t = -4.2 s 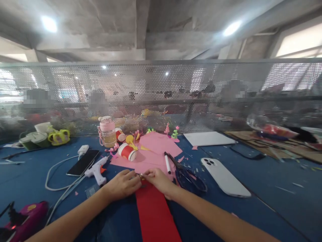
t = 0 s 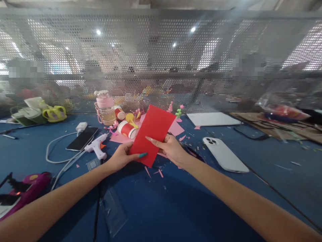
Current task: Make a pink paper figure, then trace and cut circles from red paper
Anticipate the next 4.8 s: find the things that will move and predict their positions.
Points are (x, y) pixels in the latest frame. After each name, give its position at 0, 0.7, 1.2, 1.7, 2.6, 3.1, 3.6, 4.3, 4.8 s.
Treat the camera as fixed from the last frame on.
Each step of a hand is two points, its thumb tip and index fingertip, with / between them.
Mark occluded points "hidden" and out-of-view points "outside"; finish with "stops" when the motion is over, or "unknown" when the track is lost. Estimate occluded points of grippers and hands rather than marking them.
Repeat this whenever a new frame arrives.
red paper strip: (152, 135) (151, 139) (152, 146) (157, 137) (149, 149) (138, 166) (160, 177) (163, 171) (146, 186)
left hand: (144, 155)/(145, 145) (141, 149)/(136, 143) (139, 152)/(139, 140) (127, 139)/(131, 143) (128, 137)/(132, 139) (139, 146)/(132, 132) (144, 175)/(145, 160) (137, 156)/(144, 148) unknown

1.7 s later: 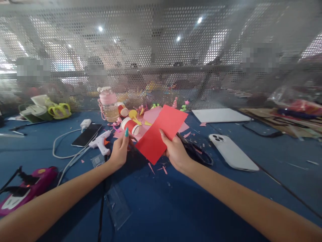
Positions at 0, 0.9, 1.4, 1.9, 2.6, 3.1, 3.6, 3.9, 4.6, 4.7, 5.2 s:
red paper strip: (161, 134) (152, 145) (141, 163) (164, 173) (167, 168) (150, 182) (150, 182) (150, 182) (155, 186) (154, 189) (158, 202)
red and white paper cup: (131, 126) (131, 126) (131, 126) (131, 126) (131, 126) (135, 126) (138, 126) (143, 135) (129, 133) stops
white marker pen: (174, 140) (174, 140) (174, 140) hidden hidden (175, 134) (172, 133) (181, 134) (170, 143) (173, 137) (162, 147)
black marker cap: hidden hidden (171, 129) (171, 129) (173, 130) (173, 130) (167, 126) (186, 120) (174, 130) (180, 125) (165, 135)
left hand: (130, 135)/(134, 140) (132, 133)/(135, 135) (143, 142)/(135, 128) (148, 171)/(148, 157) (140, 152)/(147, 145) unknown
right hand: (159, 131)/(157, 131) (157, 136)/(154, 148) (146, 147)/(145, 158) (157, 130)/(150, 150) (155, 147)/(153, 136) (167, 135)/(171, 128) (173, 136)/(165, 133) (163, 149)/(163, 137) (165, 153)/(155, 141) (168, 147)/(159, 136) (154, 160)/(150, 150)

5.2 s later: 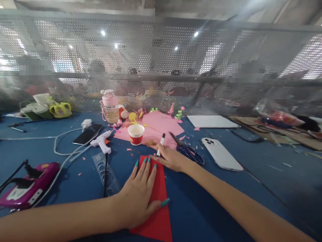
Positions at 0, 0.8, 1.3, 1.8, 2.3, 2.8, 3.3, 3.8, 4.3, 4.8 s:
red paper strip: (155, 196) (156, 198) (142, 165) (130, 174) stops
white marker pen: (160, 146) (174, 139) (176, 138) (162, 150) (171, 140) (150, 149) (146, 147) (160, 135) (161, 148) (159, 154)
black marker cap: (164, 136) (178, 132) (182, 133) (161, 137) (177, 129) (148, 139) (141, 137) (159, 124) (161, 136) (163, 144)
left hand: (166, 202)/(157, 170) (170, 218)/(168, 173) (163, 193)/(153, 160) (165, 231)/(146, 171) (164, 227)/(143, 170) (166, 226)/(146, 172) (165, 224)/(147, 173) stops
right hand: (153, 158)/(149, 149) (165, 146)/(168, 143) (166, 144)/(170, 143) (156, 168)/(153, 157) (158, 152)/(157, 141) (147, 156)/(148, 156) (149, 154)/(144, 157) (159, 143)/(155, 143) (151, 152)/(159, 154) (159, 160)/(156, 159)

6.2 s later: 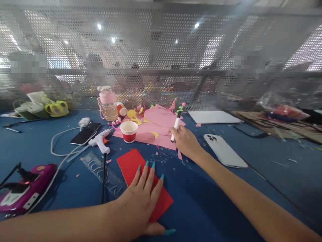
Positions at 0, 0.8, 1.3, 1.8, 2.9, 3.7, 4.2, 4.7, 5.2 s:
red paper strip: (142, 182) (148, 171) (147, 172) (147, 172) (147, 172) (147, 172) (147, 172) (145, 173) (144, 175)
red and white paper cup: (129, 132) (129, 132) (129, 132) (129, 132) (141, 139) (145, 147) (136, 135) (134, 133) (130, 129)
white marker pen: (176, 127) (175, 135) (163, 153) (165, 146) (167, 142) (176, 137) (157, 142) (156, 144) (145, 142)
black marker cap: (179, 114) (160, 137) (145, 157) hidden hidden hidden (126, 150) stops
left hand: (171, 237)/(162, 180) (154, 205)/(166, 172) (143, 156)/(143, 161) unknown
right hand: (174, 135)/(171, 134) (174, 126)/(171, 135) (160, 138)/(155, 154) (164, 137)/(169, 147) (168, 134)/(173, 143) (179, 129)/(177, 136) (147, 159)/(155, 145) (144, 155)/(153, 144) (137, 151)/(144, 144)

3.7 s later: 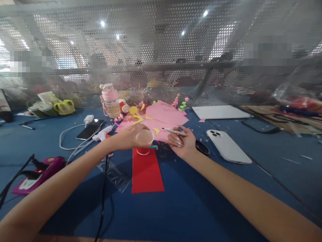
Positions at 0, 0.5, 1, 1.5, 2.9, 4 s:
red paper strip: (146, 167) (145, 165) (143, 165) (142, 167) (129, 149) (134, 151)
red and white paper cup: (144, 142) (135, 131) (133, 129) (128, 125) (135, 130) (147, 139)
white marker pen: (174, 132) (156, 137) (154, 138) (144, 137) (156, 143) (181, 139)
left hand: (150, 146)/(150, 132) (140, 127)/(139, 119) (138, 123)/(137, 116) (133, 119)/(132, 109) (139, 129)/(139, 116) (152, 144)/(156, 128)
right hand: (177, 124)/(175, 131) (146, 153)/(154, 140) (143, 149)/(152, 138) (136, 145)/(143, 139) (150, 145)/(152, 140) (172, 132)/(177, 134)

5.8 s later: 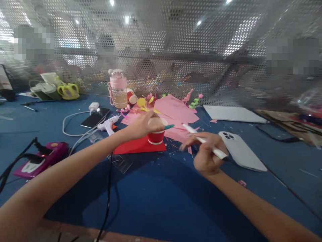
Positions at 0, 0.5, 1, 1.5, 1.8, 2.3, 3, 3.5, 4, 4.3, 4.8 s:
red and white paper cup: (156, 132) (167, 133) (176, 125) (176, 126) (182, 125) (183, 125) (184, 123) (182, 123) (170, 131) (162, 130) (163, 128)
white marker pen: (205, 143) (187, 138) (195, 138) (196, 136) (198, 137) (199, 138) (202, 135) (194, 133) (187, 132) (188, 130) (193, 130)
left hand: (164, 128)/(158, 119) (160, 117)/(161, 107) (169, 132)/(166, 135) (168, 136)/(166, 137) (177, 138)/(175, 130) (175, 139)/(174, 137) (174, 140)/(175, 138) (141, 101)/(135, 107) (166, 129)/(171, 112) (164, 130)/(164, 122) (164, 124)/(165, 118)
right hand: (204, 140)/(193, 137) (170, 137)/(181, 135) (186, 127)/(188, 131) (186, 129)/(190, 132) (187, 128)/(193, 132) (189, 130)/(192, 131) (195, 124)/(191, 127) (196, 121)/(189, 124) (169, 144)/(183, 135) (170, 145)/(182, 131) (177, 137)/(190, 130)

